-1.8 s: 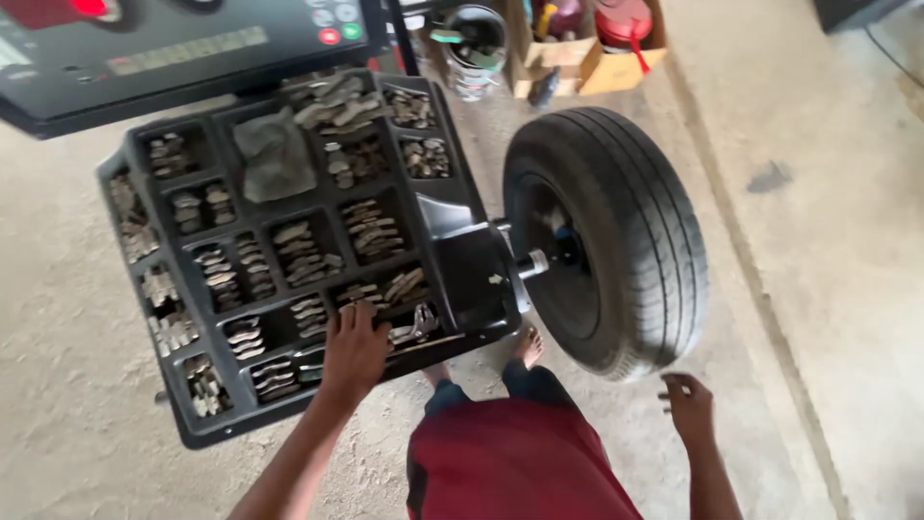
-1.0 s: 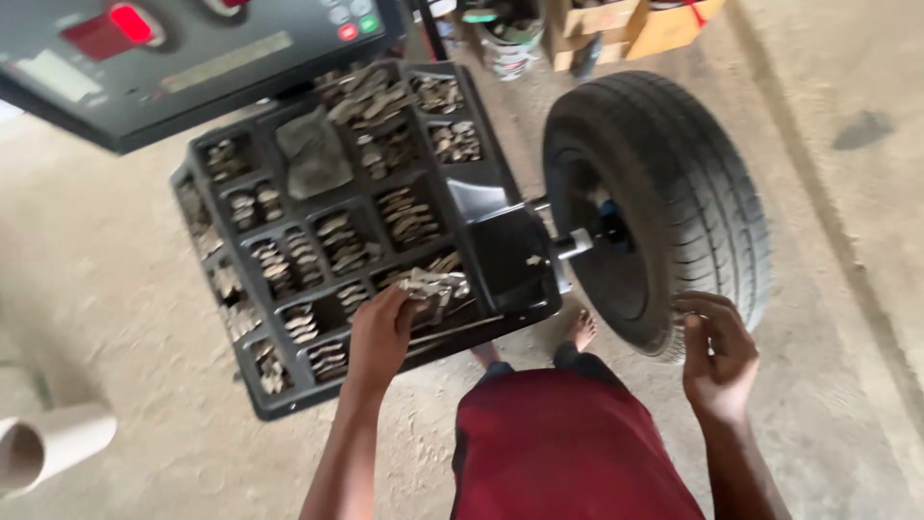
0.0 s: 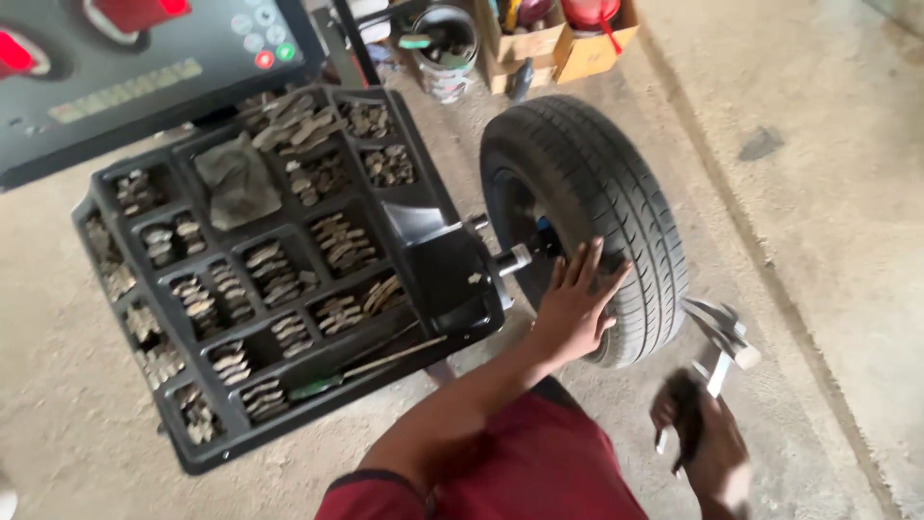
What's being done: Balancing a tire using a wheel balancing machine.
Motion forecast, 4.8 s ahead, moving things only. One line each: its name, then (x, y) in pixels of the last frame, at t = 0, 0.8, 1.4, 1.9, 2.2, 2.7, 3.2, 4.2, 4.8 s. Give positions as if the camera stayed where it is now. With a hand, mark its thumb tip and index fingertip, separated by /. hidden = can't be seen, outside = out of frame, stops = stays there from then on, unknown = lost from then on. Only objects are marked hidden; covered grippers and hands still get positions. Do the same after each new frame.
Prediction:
car wheel with black tire: (582, 231) (582, 222) (574, 219) (575, 220) (576, 222) (573, 225) (578, 234) (623, 202) (587, 174)
wheel weight pliers: (707, 378) (568, 358) (556, 352) (553, 350) (550, 354) (547, 358) (526, 386) (639, 308) (771, 245)
left hand: (613, 321)/(630, 262) (598, 201)/(622, 171) (604, 252)/(643, 220) (604, 252)/(641, 223) (605, 252)/(641, 224) (600, 252)/(641, 227) (600, 263)/(640, 235) (554, 244)/(556, 241) (524, 199)/(491, 216)
right hand: (709, 400)/(676, 400) (559, 358)/(549, 350) (556, 342)/(559, 336) (553, 337)/(552, 339) (547, 339)/(543, 337) (544, 338)/(538, 339) (519, 341)/(521, 336) (651, 317)/(642, 299) (772, 252)/(747, 229)

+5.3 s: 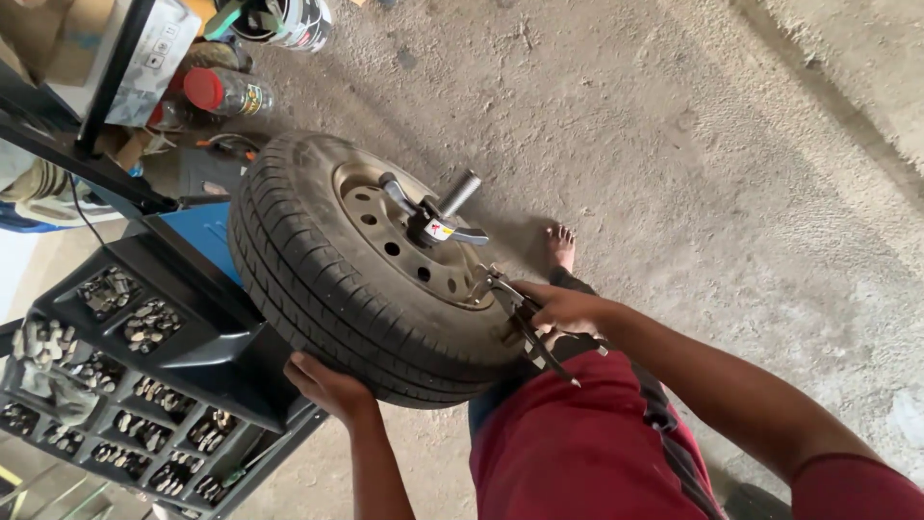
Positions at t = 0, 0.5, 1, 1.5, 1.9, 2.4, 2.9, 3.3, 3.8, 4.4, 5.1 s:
car wheel with black tire: (378, 269) (363, 264) (362, 272) (368, 286) (380, 307) (370, 378) stops
wheel weight pliers: (528, 315) (520, 309) (522, 293) (423, 249) (509, 374) (426, 470) (440, 449) (229, 462) (75, 392) (43, 438) (43, 438)
left hand: (294, 359)/(303, 347) (297, 363)/(300, 351) (299, 376)/(300, 363) (311, 388)/(312, 372) (324, 362)/(309, 356) (342, 468)/(363, 481) (260, 494)/(245, 477) (278, 509)/(277, 484) (367, 482)/(372, 466) outside outside
right hand: (537, 328)/(506, 283) (535, 318)/(492, 280) (506, 297)/(490, 283) (451, 246)/(387, 244) (534, 407)/(512, 362) (451, 487)/(424, 449) (456, 474)/(435, 436) (255, 486)/(224, 460) (99, 413)/(70, 393) outside outside

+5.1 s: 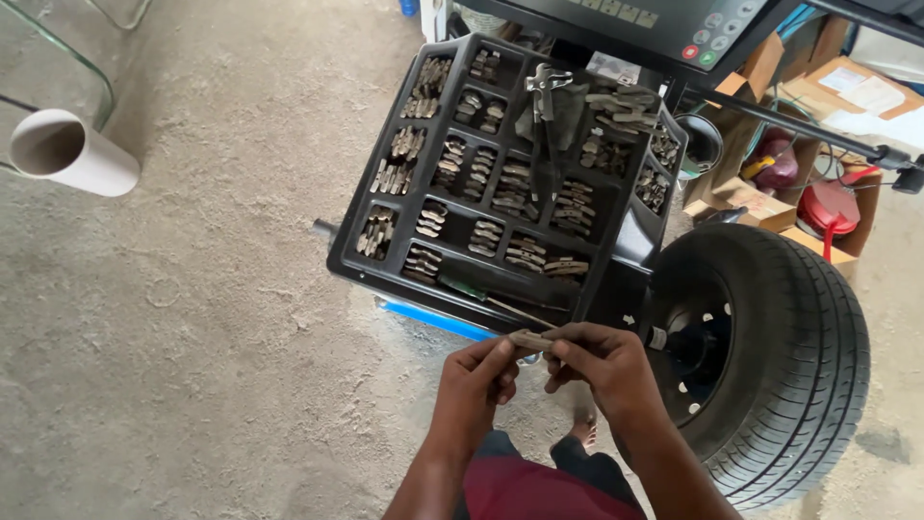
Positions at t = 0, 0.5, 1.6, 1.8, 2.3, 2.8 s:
long metal wheel weight: (531, 341) (528, 357) (513, 229) (497, 222) (521, 279) (524, 378)
small metal wheel weight: hidden hidden (440, 462) (440, 457) (450, 420) (482, 415)
left hand: (506, 340)/(528, 339) (512, 358)/(524, 349) (438, 453)/(440, 444) (436, 446)/(440, 431) (446, 410)/(454, 393) (472, 407)/(487, 401)
right hand: (557, 344)/(544, 338) (549, 364)/(541, 356) (501, 235)/(506, 228) (495, 228)/(499, 219) (512, 283)/(515, 277) (520, 391)/(515, 384)

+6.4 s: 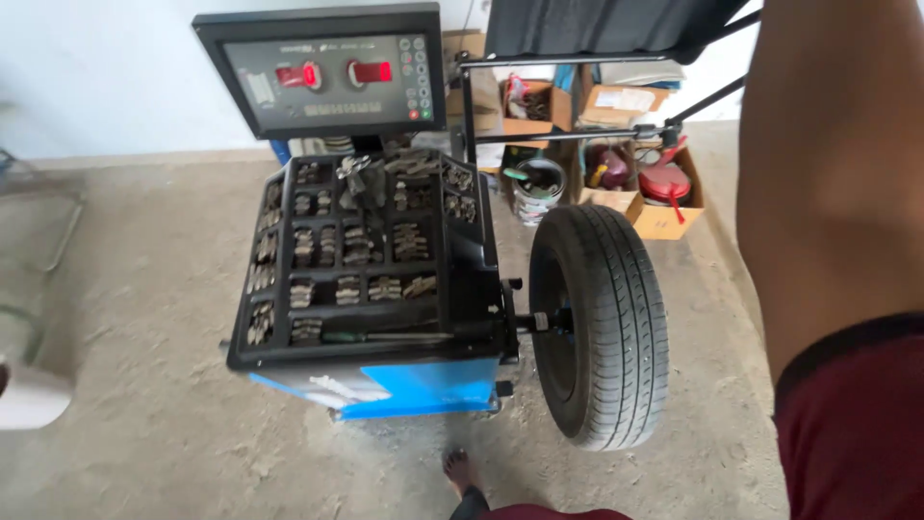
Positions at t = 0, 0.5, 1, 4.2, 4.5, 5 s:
black wheel guard hood: hidden hidden (712, 279) hidden hidden outside
small metal wheel weight: hidden hidden hidden (319, 183) (317, 170) (258, 157)

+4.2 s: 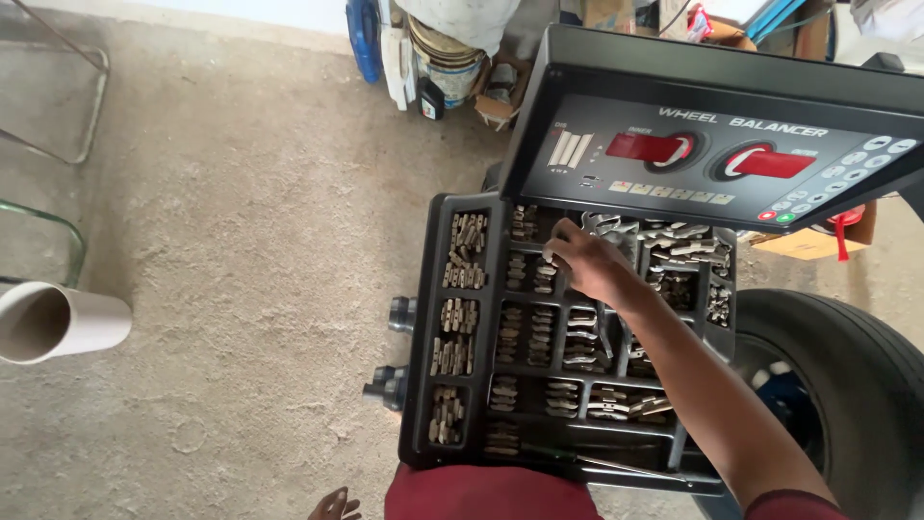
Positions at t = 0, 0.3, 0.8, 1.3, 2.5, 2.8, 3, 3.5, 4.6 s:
small metal wheel weight: (553, 254) (571, 252) (705, 409) outside outside outside outside (712, 397) (715, 279)
left hand: (346, 484)/(344, 483) (346, 464)/(340, 465) (507, 401)/(517, 372) outside outside outside outside/(785, 514) (439, 428)/(442, 417) (412, 424)/(414, 411)
right hand: (555, 262)/(551, 254) (567, 263)/(566, 257) (722, 408)/(715, 397) outside outside outside outside (708, 400)/(711, 393) (709, 276)/(708, 270)

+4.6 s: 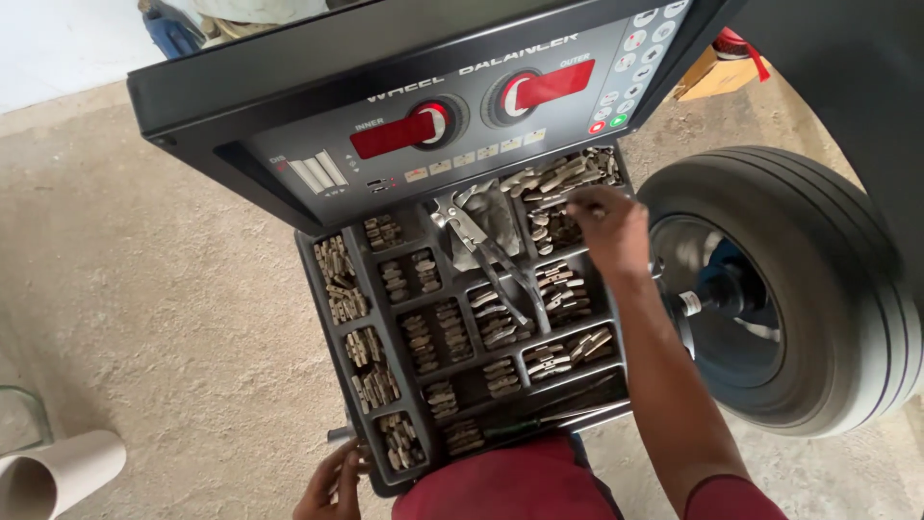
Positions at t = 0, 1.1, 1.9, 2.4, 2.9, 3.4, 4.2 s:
small metal wheel weight: (575, 208) hidden (616, 225) (667, 230) (610, 203) (594, 191) hidden
left hand: (355, 458)/(355, 443) (344, 449)/(344, 439) (347, 436)/(346, 430) (344, 434)/(341, 423) (342, 440)/(341, 431) (341, 453)/(337, 446) (346, 459)/(344, 450)
right hand: (567, 208)/(566, 201) (559, 212)/(569, 204) (638, 224)/(633, 211) (681, 231)/(684, 218) (609, 202)/(614, 201) (590, 191)/(594, 184) (576, 224)/(571, 212)

